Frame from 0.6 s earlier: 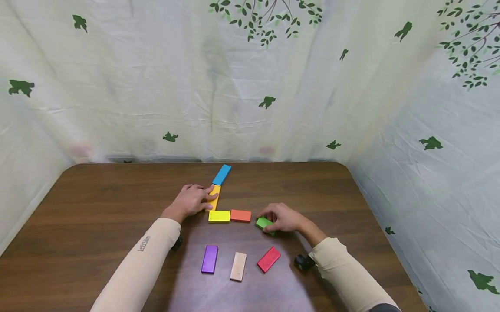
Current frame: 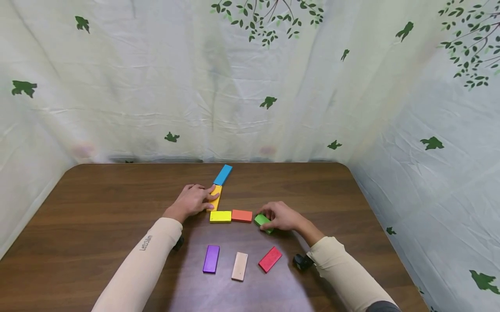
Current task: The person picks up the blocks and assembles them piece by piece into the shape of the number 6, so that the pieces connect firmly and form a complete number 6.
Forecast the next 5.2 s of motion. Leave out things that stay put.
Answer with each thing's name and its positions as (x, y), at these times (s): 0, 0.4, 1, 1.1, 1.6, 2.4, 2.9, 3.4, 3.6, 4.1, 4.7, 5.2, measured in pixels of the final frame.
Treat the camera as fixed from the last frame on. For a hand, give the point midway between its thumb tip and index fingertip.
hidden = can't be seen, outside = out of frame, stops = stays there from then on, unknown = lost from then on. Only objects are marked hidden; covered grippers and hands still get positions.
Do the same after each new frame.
right hand: (251, 221) (254, 222) (255, 223) (256, 222) (254, 224) (251, 227) (251, 226) (258, 226) (261, 236) (261, 256) (261, 261) (257, 258)

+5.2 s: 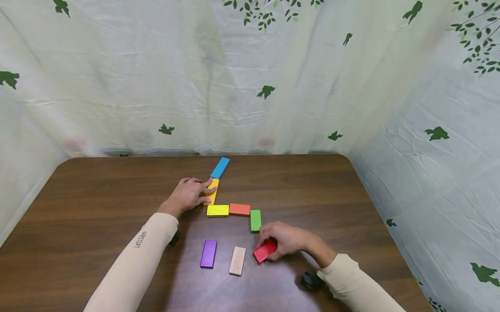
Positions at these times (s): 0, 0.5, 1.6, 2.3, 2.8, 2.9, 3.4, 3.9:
red block: (265, 251) (253, 239) (244, 238) stops
right hand: (255, 254) (243, 241) (235, 239) (233, 238) (233, 239) (233, 239) (231, 238) (226, 245)

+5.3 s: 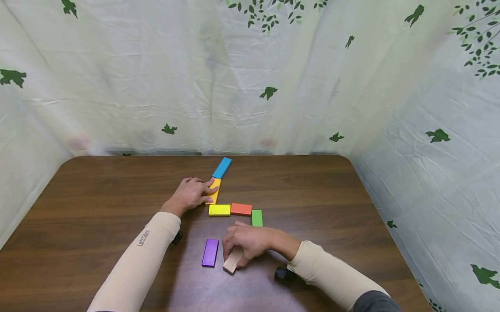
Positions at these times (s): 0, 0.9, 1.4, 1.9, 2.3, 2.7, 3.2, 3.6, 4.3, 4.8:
plain wooden block: (234, 260) (218, 246) (216, 241) (219, 237) stops
right hand: (224, 264) (209, 248) (205, 244) (208, 240) (209, 240) (208, 240) (207, 240) (209, 238) stops

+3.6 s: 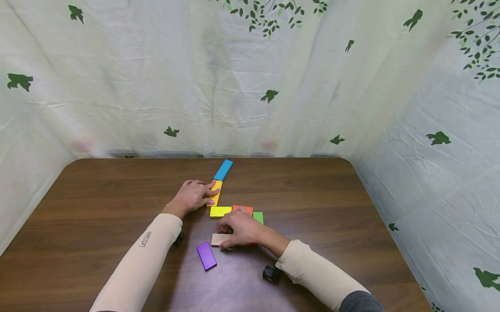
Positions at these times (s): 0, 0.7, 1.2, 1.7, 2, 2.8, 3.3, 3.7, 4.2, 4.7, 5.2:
purple block: (206, 257) (206, 257) (206, 257) (206, 257) (206, 257) (206, 257) (209, 256) (209, 255) (206, 249) (203, 242) (202, 234)
left hand: (210, 196) (210, 196) (210, 197) (211, 197) (207, 199) (197, 246) (202, 253) (203, 256) (200, 250) (196, 241) (195, 234)

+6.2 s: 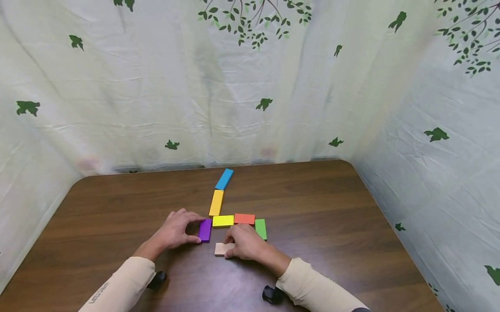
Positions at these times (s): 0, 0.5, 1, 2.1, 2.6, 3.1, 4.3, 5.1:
left hand: (196, 229) (197, 228) (197, 226) (202, 218) (206, 215) stops

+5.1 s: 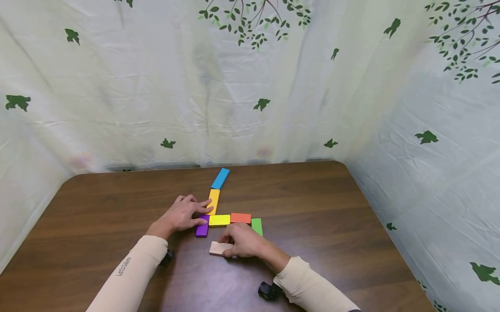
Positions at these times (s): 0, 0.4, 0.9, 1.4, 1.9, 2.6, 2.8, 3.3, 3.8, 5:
red block: hidden hidden hidden hidden hidden (253, 242) (253, 242) (253, 242) (253, 242) (243, 247)
plain wooden block: (220, 249) (216, 249) (210, 250) (207, 250) (205, 249) stops
right hand: (214, 248) (209, 249) (201, 249) (197, 249) (193, 250) (192, 248) (191, 248) (191, 248) (190, 248) (227, 248)

